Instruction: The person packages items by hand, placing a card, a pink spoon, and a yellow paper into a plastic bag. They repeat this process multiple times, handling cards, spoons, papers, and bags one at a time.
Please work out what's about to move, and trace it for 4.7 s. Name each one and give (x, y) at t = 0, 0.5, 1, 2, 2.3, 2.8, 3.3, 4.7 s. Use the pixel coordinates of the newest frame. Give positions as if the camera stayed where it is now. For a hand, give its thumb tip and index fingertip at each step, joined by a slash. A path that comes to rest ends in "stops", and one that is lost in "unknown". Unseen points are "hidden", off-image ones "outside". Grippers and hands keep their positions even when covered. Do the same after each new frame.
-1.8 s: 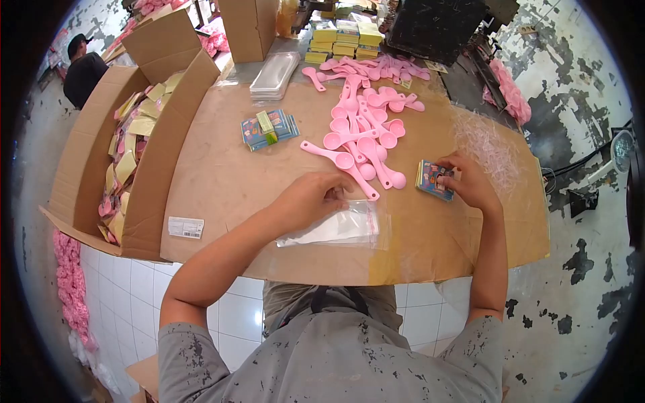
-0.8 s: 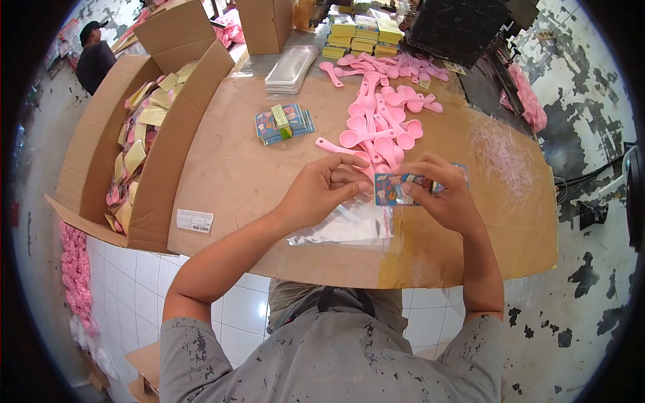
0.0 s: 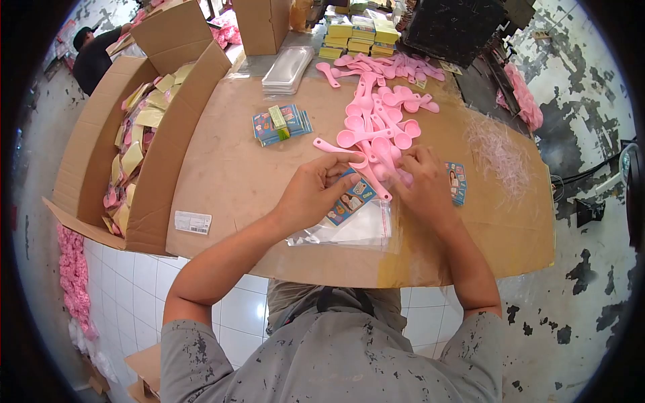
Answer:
blue printed card with yellow back: (349, 197) (346, 197) (356, 221) (367, 217) (358, 227) (358, 206) (367, 204) (374, 198)
pink plastic spoon: (400, 175) (400, 166) (354, 211) (351, 234) (351, 232) (350, 229) (355, 227) (360, 226)
clear plastic bag: (347, 201) (345, 201) (350, 216) (363, 217) (359, 222) (359, 205) (365, 204) (372, 202)
left hand: (357, 181)/(363, 160) (359, 180)/(361, 162) (366, 194)/(376, 183) (362, 187)/(374, 162) (360, 196)/(366, 161) (354, 175)/(363, 145) (357, 169)/(364, 154) (355, 177)/(363, 167)
right hand: (396, 177)/(401, 166) (417, 173)/(411, 163) (384, 190)/(357, 162) (396, 163)/(395, 148) (375, 178)/(377, 162) (522, 162)/(521, 157) (447, 169)/(440, 153) (395, 181)/(387, 169)

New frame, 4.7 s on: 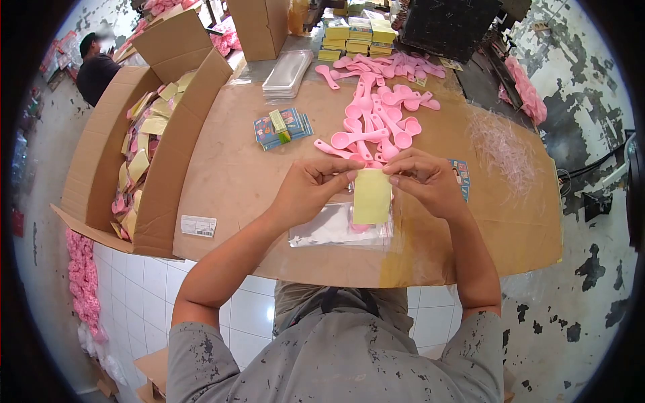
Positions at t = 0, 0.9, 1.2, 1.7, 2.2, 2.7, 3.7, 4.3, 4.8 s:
blue printed card with yellow back: (372, 197) (155, 89) hidden hidden hidden hidden hidden hidden hidden
blue printed card with yellow back: (460, 177) (460, 177) (449, 180) (423, 196) (412, 195) (390, 202) (367, 189) (359, 197) (345, 207)
pink plastic spoon: (361, 226) (147, 75) hidden hidden hidden hidden hidden hidden hidden
clear plastic bag: (371, 201) (150, 82) hidden hidden hidden hidden hidden hidden hidden
clear plastic bag: (333, 227) (333, 227) (333, 227) (350, 221) (352, 202) (358, 210) (345, 211) (344, 211) (336, 213)
left hand: (353, 177)/(361, 167) (224, 97)/(230, 80) (359, 213)/(362, 193) (357, 204)/(358, 196) (354, 179)/(354, 164) (370, 203)/(372, 177) (364, 197)/(368, 165) (365, 197)/(372, 171) (361, 190)/(368, 172)
right hand: (394, 180)/(386, 168) (452, 159)/(450, 141) (455, 172)/(455, 162) (431, 193)/(429, 188) (413, 190)/(411, 176) (390, 197)/(390, 182) (397, 188)/(394, 170) (391, 196)/(387, 184) (402, 168)/(398, 155)

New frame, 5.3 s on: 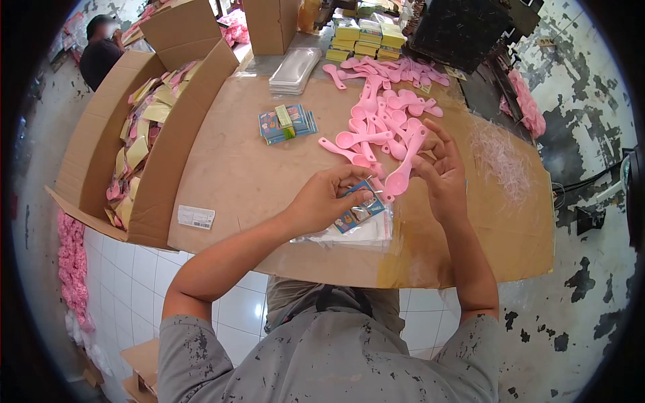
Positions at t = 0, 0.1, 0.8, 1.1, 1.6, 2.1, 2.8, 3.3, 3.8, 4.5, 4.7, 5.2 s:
blue printed card with yellow back: (358, 208) (359, 208) (365, 217) (385, 194) (382, 212) (370, 223) (376, 219) (370, 206) (379, 197) (377, 201) (377, 202) (378, 176)
pink plastic spoon: (405, 166) (400, 168) (349, 235) (363, 216) (368, 237) (350, 241) (356, 236) (357, 232) (366, 226) (366, 230) (366, 231) hidden
clear plastic bag: (353, 212) (354, 212) (357, 223) (378, 200) (376, 217) (367, 222) (375, 215) (369, 208) (378, 201) (376, 204) (376, 205) (378, 177)
left hand: (368, 193)/(374, 175) (370, 193)/(377, 179) (373, 203)/(383, 187) (372, 209)/(385, 170) (370, 190)/(382, 176) (370, 198)/(375, 162) (369, 189)/(375, 163) (363, 173)/(367, 153) (361, 175)/(367, 166) (361, 180)/(368, 172) (361, 181)/(367, 171) (363, 177)/(370, 162)
right hand: (413, 159)/(422, 123) (410, 162)/(420, 125) (393, 197)/(387, 192) (411, 179)/(412, 172) (398, 173)/(401, 163) (381, 176)/(379, 158) (528, 191)/(531, 170) (402, 192)/(397, 166) (398, 177)/(392, 167) (399, 183)/(392, 176) (400, 182)/(393, 170) (397, 183)/(388, 163)

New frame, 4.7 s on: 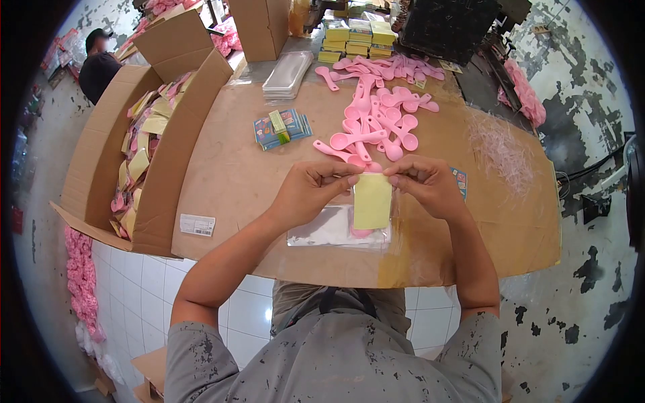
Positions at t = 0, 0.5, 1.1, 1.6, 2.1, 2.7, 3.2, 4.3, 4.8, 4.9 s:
blue printed card with yellow back: (372, 201) (370, 175) hidden hidden hidden hidden hidden hidden hidden hidden
blue printed card with yellow back: (460, 182) (460, 182) (448, 183) (453, 179) (402, 206) (413, 187) (404, 187) (365, 192) stops
clear plastic bag: (371, 205) (370, 176) hidden hidden hidden hidden hidden hidden hidden hidden
clear plastic bag: (333, 228) (333, 228) (333, 228) (345, 225) (345, 222) (345, 215) (332, 211) (335, 217) stops
left hand: (354, 182)/(360, 172) (354, 177)/(361, 162) (361, 212)/(364, 192) (354, 208)/(358, 199) (357, 209)/(358, 200) (364, 198)/(365, 176) (362, 196)/(362, 171) (360, 191)/(359, 161) stops
right hand: (395, 180)/(386, 168) (390, 182)/(380, 162) (452, 182)/(452, 165) (460, 169)/(463, 162) (403, 200)/(401, 190) (415, 181)/(416, 169) (407, 181)/(409, 170) (386, 184)/(387, 168) (382, 180)/(379, 164) (385, 181)/(379, 167)

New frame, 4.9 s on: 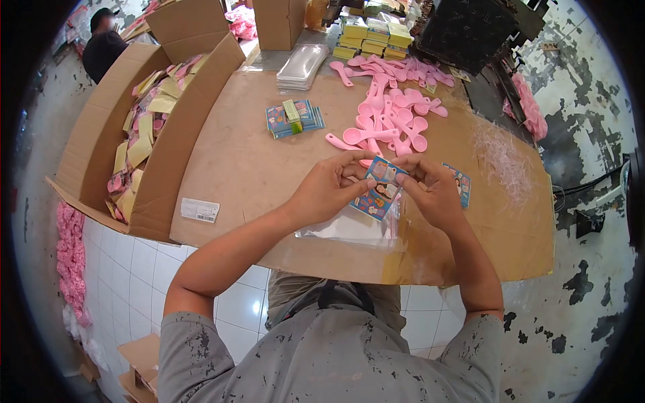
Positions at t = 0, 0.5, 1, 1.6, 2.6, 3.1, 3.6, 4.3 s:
blue printed card with yellow back: (378, 187) (389, 182) (376, 191) (352, 184) (354, 197) (351, 203) (350, 204) (352, 222)
pink plastic spoon: hidden hidden hidden (386, 184) (420, 148) (419, 154) (413, 159) (390, 189)
clear plastic bag: (364, 207) (370, 206) (365, 206) (355, 179) (357, 193) (354, 198) (354, 200) (362, 212)
left hand: (373, 185)/(376, 158) (377, 190)/(381, 167) (373, 185)/(377, 171) (360, 159)/(360, 141) (369, 173)/(374, 162) (372, 174)/(373, 179) (373, 180)/(373, 180) (374, 190)/(378, 189)
right hand: (399, 178)/(394, 164) (409, 170)/(403, 162) (397, 182)/(394, 170) (389, 180)/(395, 174) (438, 154)/(432, 147) (436, 155)/(430, 150) (433, 160)/(429, 154) (407, 163)/(394, 146)

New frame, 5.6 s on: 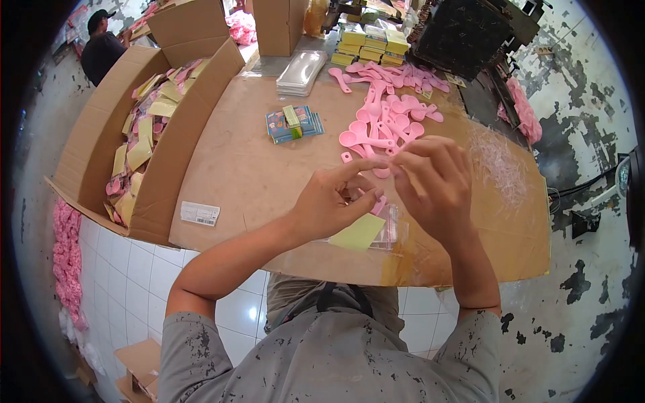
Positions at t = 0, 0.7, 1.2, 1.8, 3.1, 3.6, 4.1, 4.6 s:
blue printed card with yellow back: (358, 232) (353, 233) (368, 217) (373, 208) (377, 194) (189, 44) hidden hidden
pink plastic spoon: (377, 207) (371, 209) (377, 194) (383, 187) (385, 169) (190, 60) hidden hidden
pink plastic spoon: (348, 159) (348, 159) (348, 159) (348, 159) (348, 159) (348, 159) (366, 177) (371, 170)
clear plastic bag: (366, 217) (364, 216) (372, 206) (376, 201) (378, 187) (189, 49) hidden hidden
left hand: (374, 195)/(381, 166) (371, 201)/(384, 172) (373, 183)/(379, 175) (367, 180)/(373, 174) (370, 176)/(372, 161) (285, 99)/(284, 85) (362, 213)/(371, 188) (365, 215)/(364, 199)
right hand: (401, 167)/(404, 156) (502, 165)/(498, 164) (493, 158)/(492, 150) (397, 184)/(392, 176) (397, 193)/(392, 179) (452, 170)/(454, 157) (459, 185)/(461, 176) (465, 177)/(468, 172)

